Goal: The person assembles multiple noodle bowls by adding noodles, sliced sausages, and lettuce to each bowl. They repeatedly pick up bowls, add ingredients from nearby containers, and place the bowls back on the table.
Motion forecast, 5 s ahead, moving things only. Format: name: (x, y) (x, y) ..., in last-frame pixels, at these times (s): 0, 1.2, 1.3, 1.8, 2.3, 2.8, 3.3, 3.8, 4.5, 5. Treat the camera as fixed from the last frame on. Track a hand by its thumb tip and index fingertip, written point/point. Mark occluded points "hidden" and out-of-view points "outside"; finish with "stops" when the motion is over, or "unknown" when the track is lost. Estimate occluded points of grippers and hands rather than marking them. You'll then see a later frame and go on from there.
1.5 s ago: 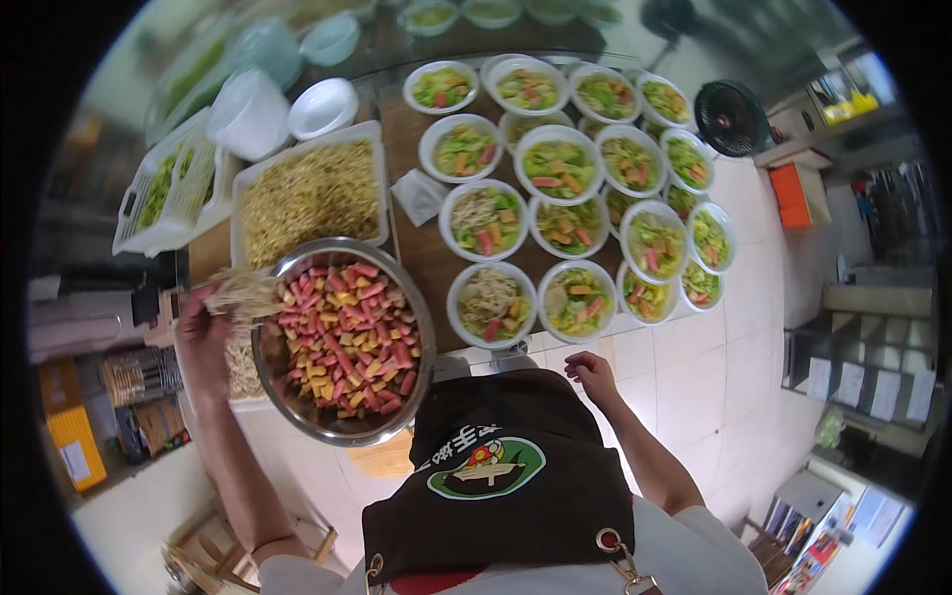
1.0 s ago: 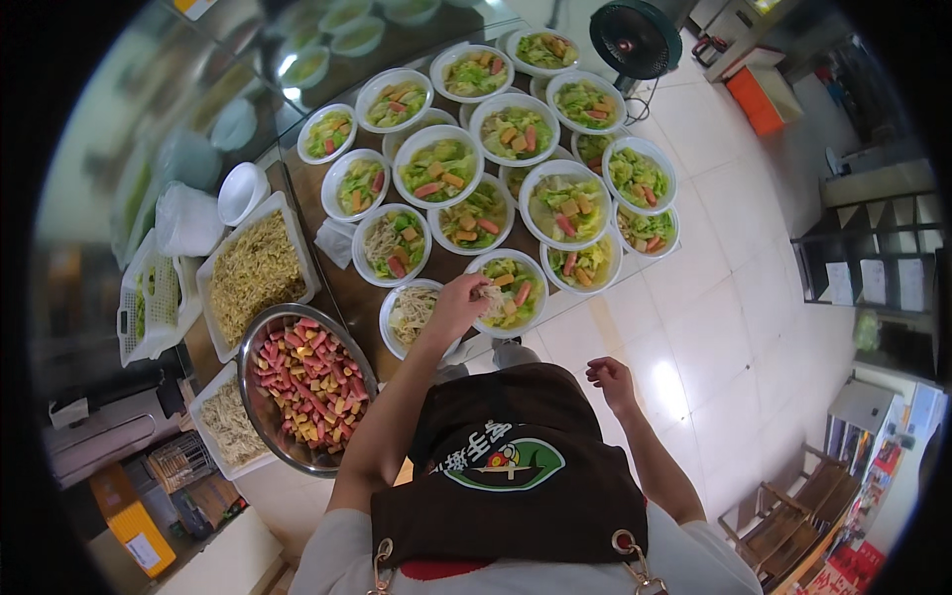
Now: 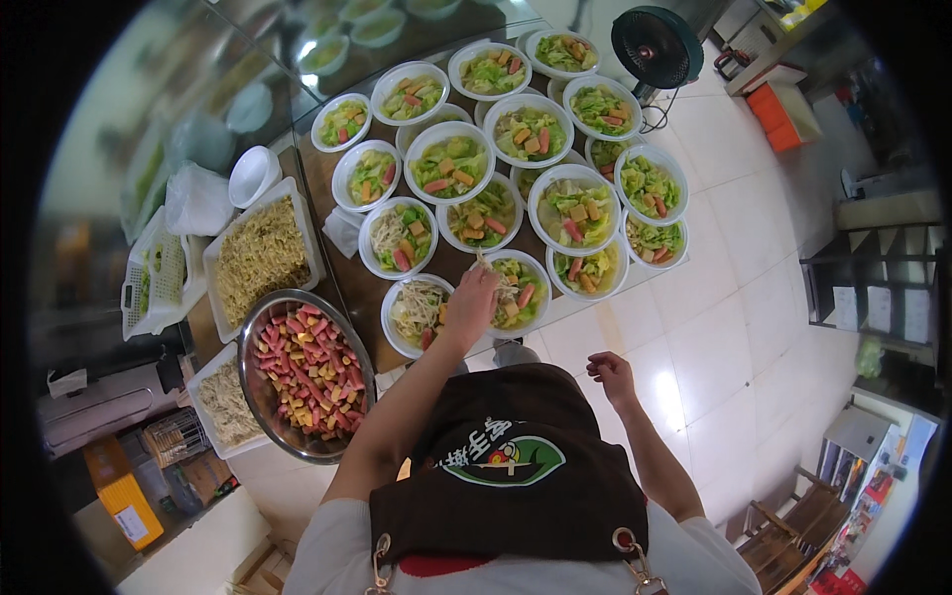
handful of noodles: hidden hidden hidden hidden hidden hidden hidden (247, 407) (236, 392) (182, 331)
left hand: (492, 298)/(497, 279) (426, 320)/(426, 314) (360, 337)/(357, 332) (286, 398)/(282, 394) (251, 458)/(248, 454) (262, 473)/(260, 469) (250, 433)/(247, 430) (258, 407)/(248, 398) (246, 400)/(239, 390) (180, 332)/(180, 321)
right hand: (601, 368)/(589, 362) (603, 350)/(595, 346) (605, 354)/(595, 348) (563, 353)/(552, 349) (311, 396)/(303, 390) (303, 401)/(294, 396) (160, 492)/(161, 494) (244, 409)/(247, 409) (309, 386)/(310, 385) (402, 354)/(395, 354)

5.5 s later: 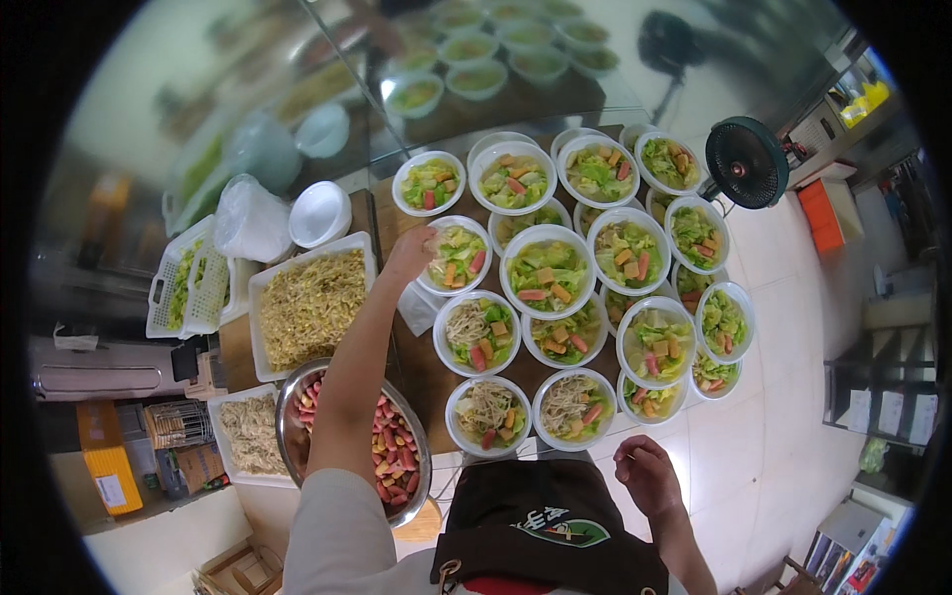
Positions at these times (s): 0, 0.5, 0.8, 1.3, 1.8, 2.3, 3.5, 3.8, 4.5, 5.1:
handful of noodles: hidden hidden hidden (267, 429) (189, 420) (298, 201) (397, 146) (402, 131) (498, 174) (501, 184)
left hand: (428, 253)/(432, 233) (377, 272)/(381, 265) (225, 394)/(226, 388) (267, 430)/(260, 423) (175, 424)/(172, 417) (273, 198)/(275, 185) (386, 127)/(394, 117) (390, 115)/(398, 106) (493, 165)/(500, 158) (508, 176)/(518, 166)
right hand: (639, 453)/(628, 447) (605, 437)/(594, 434) (523, 431)/(514, 431) (463, 436)/(456, 436) (497, 431)/(487, 430) (575, 445)/(566, 442) (597, 459)/(589, 454) (596, 457)/(586, 453) (602, 434)/(593, 427) (608, 436)/(599, 432)

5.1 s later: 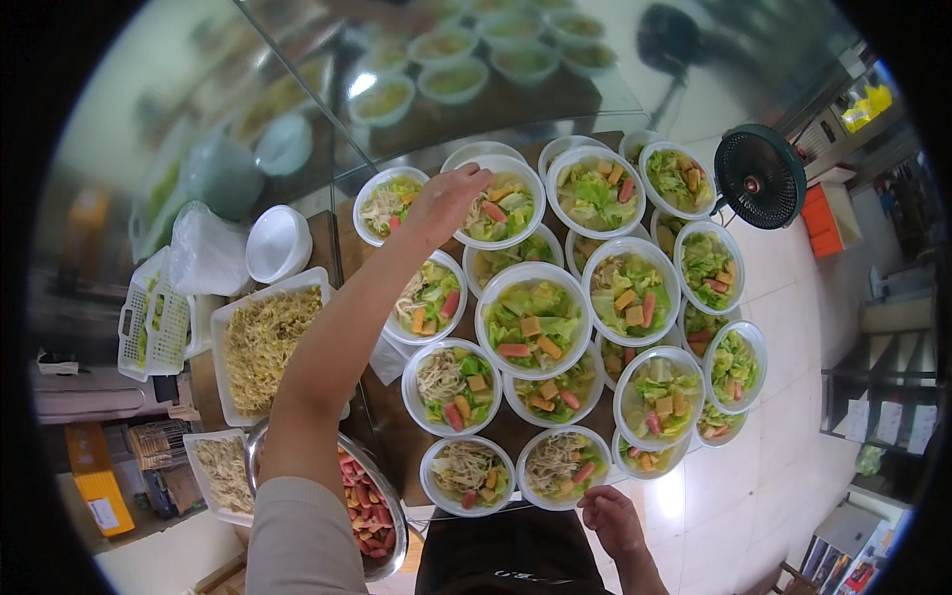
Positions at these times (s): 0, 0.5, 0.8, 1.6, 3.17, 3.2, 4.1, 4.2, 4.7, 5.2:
white bowl of lettuce and sausage: (533, 320) (533, 320) (533, 320) (533, 320) (533, 320) (533, 320) (533, 320) (533, 320) (534, 319) (558, 471)
handful of noodles: hidden hidden hidden hidden (208, 392) (218, 386) (513, 489) (528, 488) (476, 414) (451, 395)
left hand: (481, 203)/(493, 189) (513, 209)/(524, 205) (473, 176)/(480, 168) (139, 379)/(135, 374) (188, 392)/(184, 359) (201, 387)/(197, 353) (508, 493)/(515, 470) (524, 489)/(532, 467) (466, 421)/(463, 391) (442, 395)/(443, 365)
right hand: (600, 501)/(591, 495) (605, 502)/(595, 495) (608, 500)/(599, 492) (505, 490)/(497, 486) (506, 468)/(495, 463) (503, 469)/(492, 463) (608, 509)/(600, 503) (609, 512)/(600, 505) (558, 356)/(559, 346) (591, 492)/(584, 480)

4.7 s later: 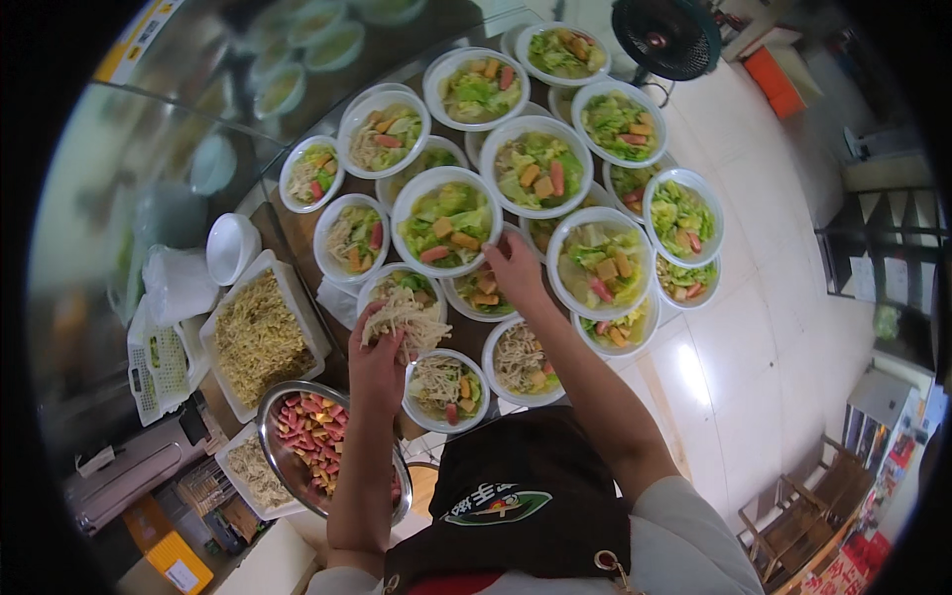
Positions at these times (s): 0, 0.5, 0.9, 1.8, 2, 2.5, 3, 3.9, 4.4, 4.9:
white bowl of lettuce and sausage: (446, 222) (508, 359) (561, 394) (574, 398) (569, 400) (534, 382) (446, 403) (417, 413) (356, 420) (358, 437)
handful of noodles: (405, 320) (379, 310) (477, 259) stops
lettuce leaf: hidden hidden hidden hidden (505, 260) (422, 275) (119, 389) hidden hidden hidden
left hand: (396, 328)/(388, 302) (369, 311)/(365, 286) (461, 271)/(460, 246) (499, 304)/(512, 292) (500, 297)/(504, 286) (407, 285)/(407, 263) (121, 395)/(120, 391) (229, 443)/(227, 443) (270, 472)/(263, 467) (269, 477)/(261, 471)
right hand: (488, 250)/(490, 242) (560, 377)/(552, 366) (596, 420)/(588, 412) (604, 425)/(596, 414) (601, 425)/(594, 416) (581, 402)/(573, 393) (511, 407)/(505, 394) (491, 415)/(485, 401) (432, 421)/(426, 408) (427, 430)/(421, 419)

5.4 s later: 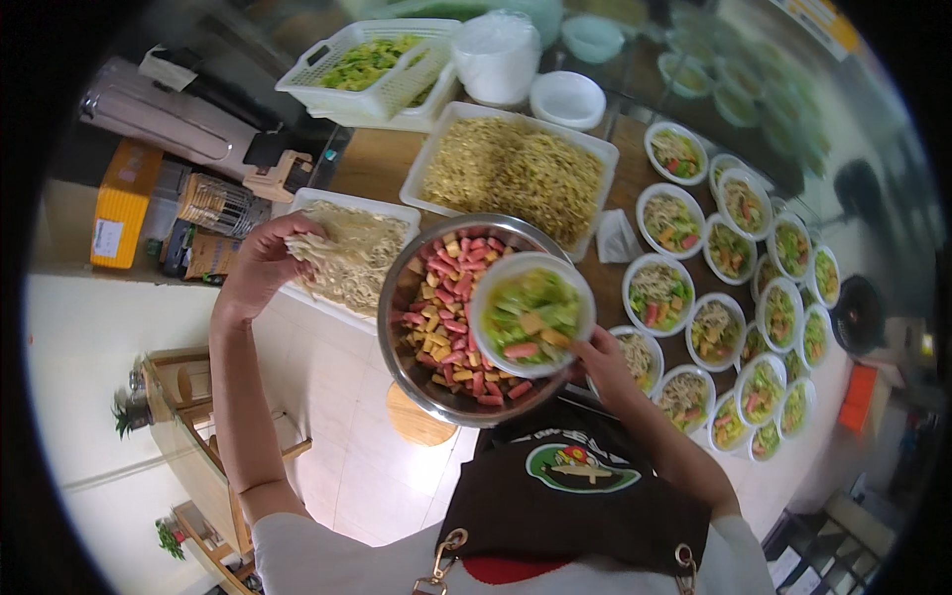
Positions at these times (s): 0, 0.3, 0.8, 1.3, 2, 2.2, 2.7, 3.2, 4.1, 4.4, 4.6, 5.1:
white bowl of lettuce and sausage: (531, 314) (529, 327) (619, 349) (658, 388) (648, 368) (656, 379) (684, 426) (691, 415) (655, 379) (667, 386) (672, 391) (697, 401)
handful of noodles: (324, 250) (531, 313) (624, 329) (661, 372) (650, 349) (659, 360) (689, 409) (696, 399) (657, 361) (668, 368) (674, 374) (702, 386)
pinch of noodles: hidden hidden hidden hidden (317, 263) (331, 226) (647, 272) (649, 283) hidden hidden hidden hidden
handful of noodles: hidden hidden hidden hidden hidden hidden hidden hidden (322, 259) (312, 256) (330, 250) (544, 313)
left hand: (312, 267)/(320, 234) (513, 326)/(534, 303) (631, 350)/(634, 342) (490, 252)/(496, 247) (320, 266)/(321, 255) (328, 232)/(332, 220) (637, 270)/(642, 258) (478, 220)/(480, 212) (312, 263)/(314, 249) (310, 257)/(308, 247) (316, 248)/(317, 239) (531, 299)/(538, 282)
right hand: (572, 339)/(564, 332) (570, 354)/(560, 339) (638, 384)/(631, 374) (667, 420)/(663, 413) (664, 407)/(660, 397) (666, 416)/(662, 406) (681, 461)/(677, 451) (689, 450)/(686, 441) (670, 417)/(666, 406) (678, 425)/(673, 412) (680, 429)/(677, 417) (699, 440)/(695, 429)

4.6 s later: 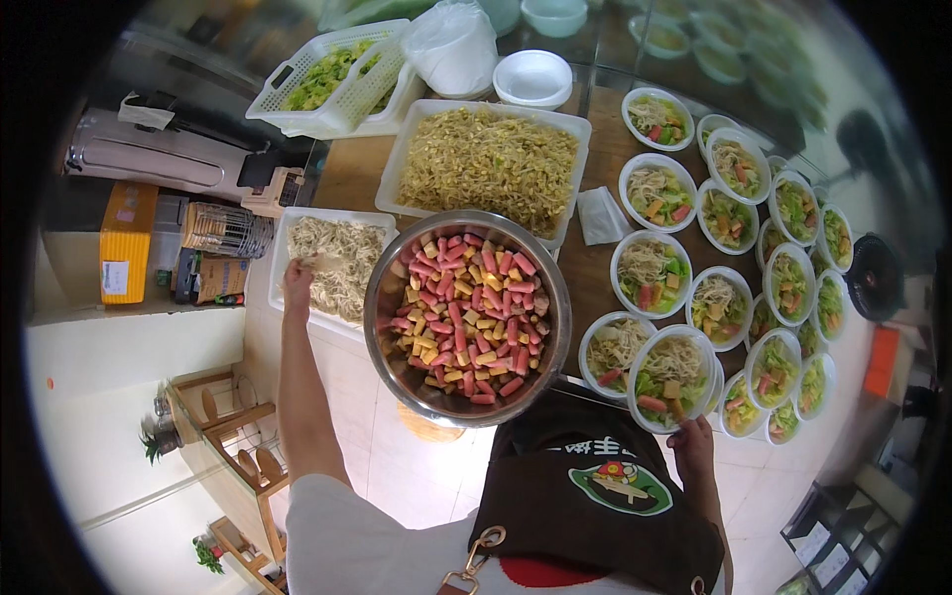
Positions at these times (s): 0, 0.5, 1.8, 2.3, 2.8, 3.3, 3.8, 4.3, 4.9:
white bowl of lettuce and sausage: (672, 378) (705, 388) (727, 414) (706, 349) stops
handful of noodles: (674, 358) (710, 370) (734, 399) (713, 335) stops
handful of noodles: (317, 266) (521, 308) (634, 347) (618, 345) (618, 345) (618, 345) (622, 346) (619, 354) (618, 353)
left hand: (303, 266)/(303, 257) (504, 296)/(510, 277) (626, 354)/(630, 344) (576, 358)/(567, 331) (575, 372)/(570, 348) (574, 377)/(571, 357) (624, 355)/(628, 340) (613, 369)/(614, 368) (609, 364)/(608, 364)
right hand: (684, 418)/(681, 404) (706, 428)/(702, 416) (713, 451)/(711, 441) (698, 383)/(698, 375) (713, 395)/(700, 392) (691, 406)/(677, 401) (680, 409)/(668, 404) (622, 375)/(621, 358) (628, 364)/(626, 355)

